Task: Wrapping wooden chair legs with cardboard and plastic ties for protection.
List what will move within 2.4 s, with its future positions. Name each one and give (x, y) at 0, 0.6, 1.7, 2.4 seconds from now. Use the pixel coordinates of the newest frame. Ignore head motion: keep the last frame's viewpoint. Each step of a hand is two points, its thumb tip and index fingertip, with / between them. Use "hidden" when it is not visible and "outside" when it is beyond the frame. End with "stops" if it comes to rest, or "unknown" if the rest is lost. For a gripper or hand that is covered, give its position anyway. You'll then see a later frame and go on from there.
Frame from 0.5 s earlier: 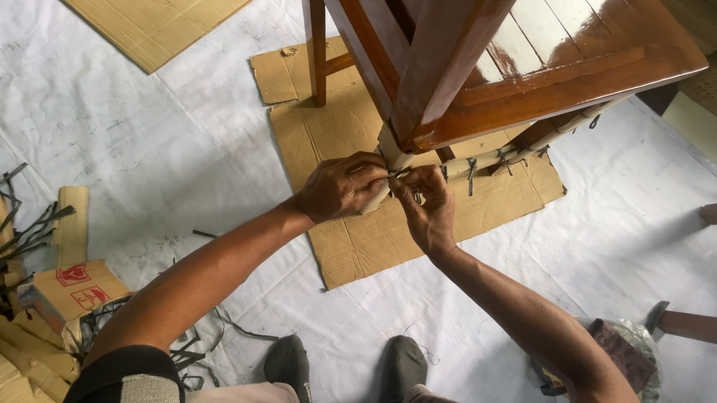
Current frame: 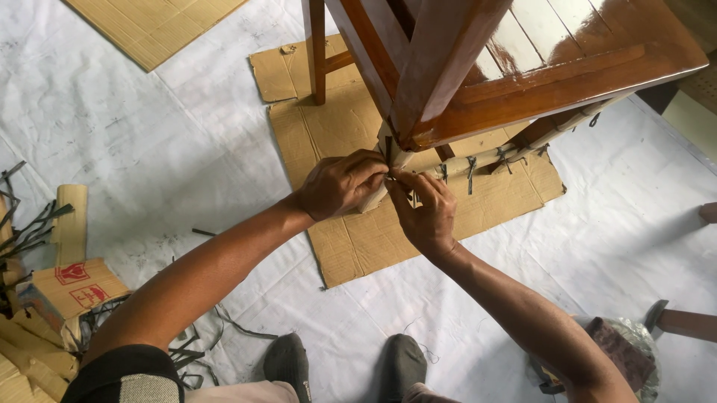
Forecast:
left hand: (378, 170)/(384, 170) (377, 170)/(384, 169) (375, 158)/(379, 155) (391, 172)/(383, 154)
right hand: (389, 181)/(394, 179) (386, 184)/(386, 180) (388, 191)/(391, 191) (380, 208)/(384, 204)

